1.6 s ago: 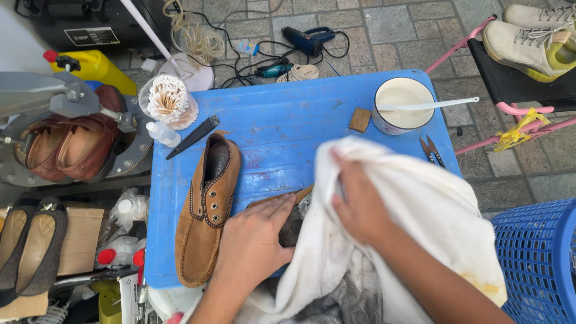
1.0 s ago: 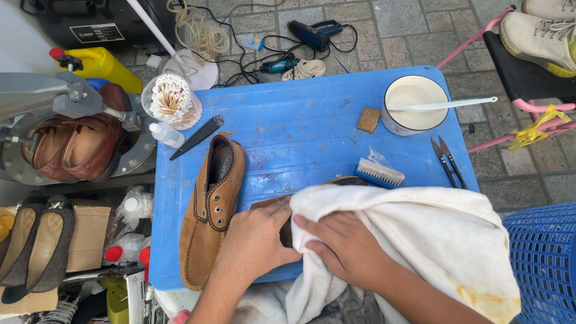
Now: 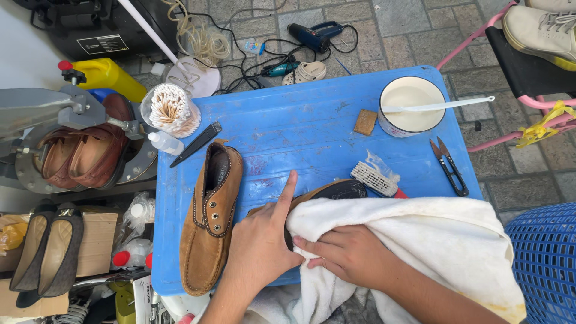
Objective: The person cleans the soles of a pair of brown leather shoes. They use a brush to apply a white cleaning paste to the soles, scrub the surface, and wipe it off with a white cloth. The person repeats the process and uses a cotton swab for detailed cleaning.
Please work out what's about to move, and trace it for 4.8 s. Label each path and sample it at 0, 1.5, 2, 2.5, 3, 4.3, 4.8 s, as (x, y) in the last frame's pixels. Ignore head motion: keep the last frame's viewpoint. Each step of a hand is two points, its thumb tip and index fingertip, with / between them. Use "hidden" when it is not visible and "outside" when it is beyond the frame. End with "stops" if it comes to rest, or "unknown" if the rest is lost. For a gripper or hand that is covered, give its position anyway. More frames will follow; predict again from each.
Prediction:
brown suede loafer: (301, 200) (297, 210) (291, 222) (296, 220) (294, 215) (296, 217) (297, 221)
white cloth: (400, 252) (400, 245) (406, 250) (406, 253) (413, 245) (403, 242) (403, 237)
left hand: (300, 259)/(293, 172) (300, 253)/(289, 197) (293, 260)/(272, 199) (299, 259)/(277, 198) (299, 251)/(279, 192) (299, 256)/(276, 196) (306, 255)/(286, 193)
right hand: (311, 269)/(297, 241) (316, 264)/(303, 236) (345, 225)/(354, 192) (360, 197)/(359, 176) (348, 221)/(340, 205) (363, 221)/(353, 193) (341, 232)/(342, 198)

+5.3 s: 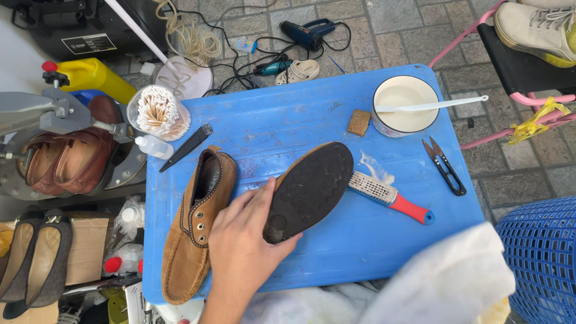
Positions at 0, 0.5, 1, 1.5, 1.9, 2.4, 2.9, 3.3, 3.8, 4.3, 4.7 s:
brown suede loafer: (295, 202) (307, 201) (304, 200) (300, 203) (302, 196) (297, 231) (305, 202) (297, 197) (300, 183) stops
white cloth: (436, 288) (404, 286) (404, 286) (404, 286) (404, 286) (404, 286) (404, 286) (422, 285) (419, 277) stops
blue and red scrub brush: (389, 197) (389, 197) (389, 197) (389, 197) (389, 197) (389, 197) (389, 197) (389, 197) (389, 197) (401, 197) (480, 126)
left hand: (295, 236)/(269, 177) (308, 239)/(277, 181) (317, 241)/(272, 188) (225, 251)/(231, 243) (283, 259)/(248, 215) (251, 222)/(219, 169) (315, 225)/(278, 176) (280, 189)/(278, 165) (306, 215)/(271, 169) (305, 209)/(276, 170) (305, 209)/(276, 169)
right hand: (339, 292)/(342, 259) (360, 215)/(379, 165) (330, 209)/(340, 162) (348, 183)/(347, 165) (357, 175)/(356, 158) (365, 259)/(340, 213) (312, 259)/(319, 196) (368, 319)/(354, 300) (424, 202)/(426, 192) (404, 212)/(410, 196) (450, 155)/(452, 128)

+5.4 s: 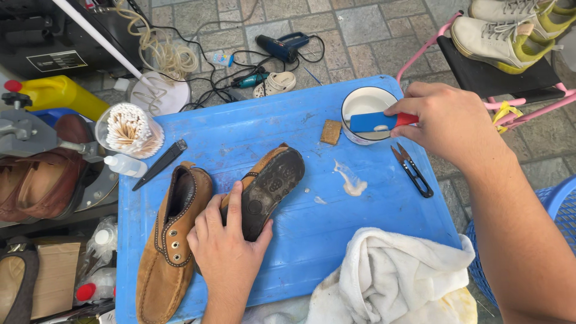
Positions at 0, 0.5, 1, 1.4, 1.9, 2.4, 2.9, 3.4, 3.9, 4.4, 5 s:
blue and red scrub brush: (385, 121) (386, 123) (296, 190) (282, 196) (262, 200) (270, 198) (300, 165) (288, 171) (274, 188) (266, 210) (257, 203)
right hand: (398, 135)/(392, 114) (393, 137)/(403, 112) (321, 203)/(326, 174) (306, 210)/(311, 184) (294, 212)/(298, 185) (294, 215)/(296, 186) (316, 171)/(318, 159) (309, 186)/(318, 162) (300, 202)/(307, 178) (299, 222)/(303, 198) (290, 219)/(291, 195)

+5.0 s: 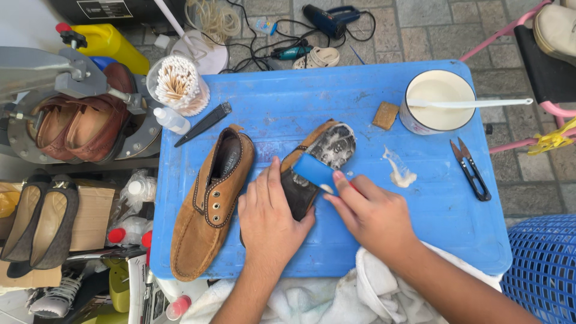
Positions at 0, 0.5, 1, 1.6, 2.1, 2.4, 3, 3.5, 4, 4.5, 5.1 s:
brown suede loafer: (304, 176) (298, 174) (298, 174) (295, 172) (296, 171) (295, 172) (295, 174) (306, 174) (320, 182) (325, 180) (319, 182)
blue and red scrub brush: (326, 178) (336, 175) (317, 184) (363, 150) (343, 162) (323, 191) (362, 149) (375, 147) (387, 165) (403, 167) (380, 184)
left hand: (313, 210)/(273, 160) (307, 207)/(266, 160) (309, 206)/(267, 161) (306, 206)/(264, 162) (305, 204)/(268, 161) (305, 205)/(269, 161) (304, 207)/(266, 164) (300, 202)/(272, 169) (307, 218)/(289, 200) (310, 214)/(298, 190) (309, 215)/(296, 179)
right hand: (331, 203)/(336, 178) (340, 197)/(346, 176) (322, 206)/(326, 182) (356, 166)/(365, 155) (338, 182)/(353, 164) (324, 207)/(336, 185) (355, 167)/(366, 152) (384, 153)/(385, 157) (398, 178)/(393, 175) (404, 182)/(411, 170) (376, 205)/(389, 185)

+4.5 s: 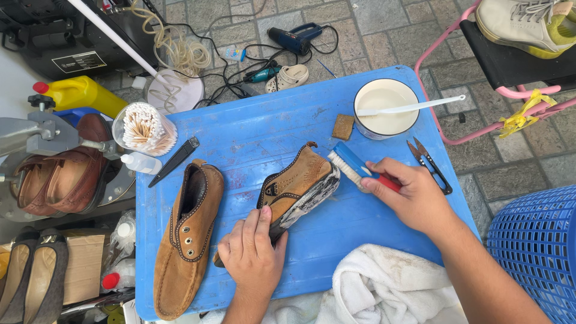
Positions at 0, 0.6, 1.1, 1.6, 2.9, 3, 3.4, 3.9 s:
brown suede loafer: (292, 193) (286, 197) (279, 196) (279, 192) (270, 201) (272, 198) stops
blue and red scrub brush: (363, 171) (341, 191) (324, 173) (296, 206) (309, 182) (330, 154) (330, 158) (337, 157)
left hand: (283, 228)/(264, 208) (282, 229)/(261, 197) (286, 219)/(254, 184) (291, 218)/(254, 179) (284, 237)/(236, 193) (284, 236)/(236, 192) (283, 234)/(241, 188) (284, 232)/(242, 189)
right hand: (365, 186)/(371, 173) (341, 212)/(349, 191) (327, 195)/(335, 175) (304, 221)/(309, 203) (317, 201)/(320, 180) (329, 174)/(334, 153) (326, 180)/(326, 152) (333, 176)/(339, 148)

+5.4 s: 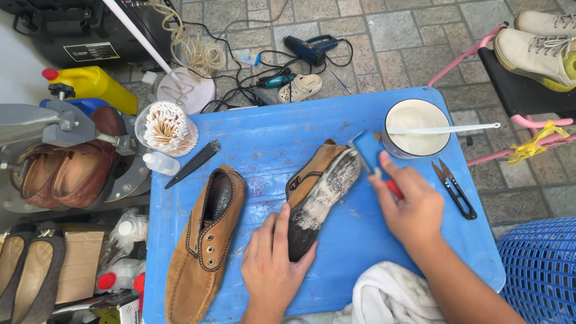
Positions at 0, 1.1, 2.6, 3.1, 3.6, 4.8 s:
brown suede loafer: (311, 202) (298, 196) (303, 197) (301, 199) (291, 200) (298, 204)
blue and red scrub brush: (376, 162) (362, 178) (349, 199) (361, 169) (356, 161) (318, 206)
left hand: (314, 244)/(280, 205) (306, 245)/(280, 212) (306, 242)/(290, 212) (306, 241)/(274, 203) (297, 239)/(255, 199) (306, 237)/(261, 200)
right hand: (365, 186)/(374, 163) (355, 195)/(369, 160) (350, 210)/(356, 181) (360, 176)/(367, 156) (358, 165)/(355, 150) (323, 218)/(328, 184)

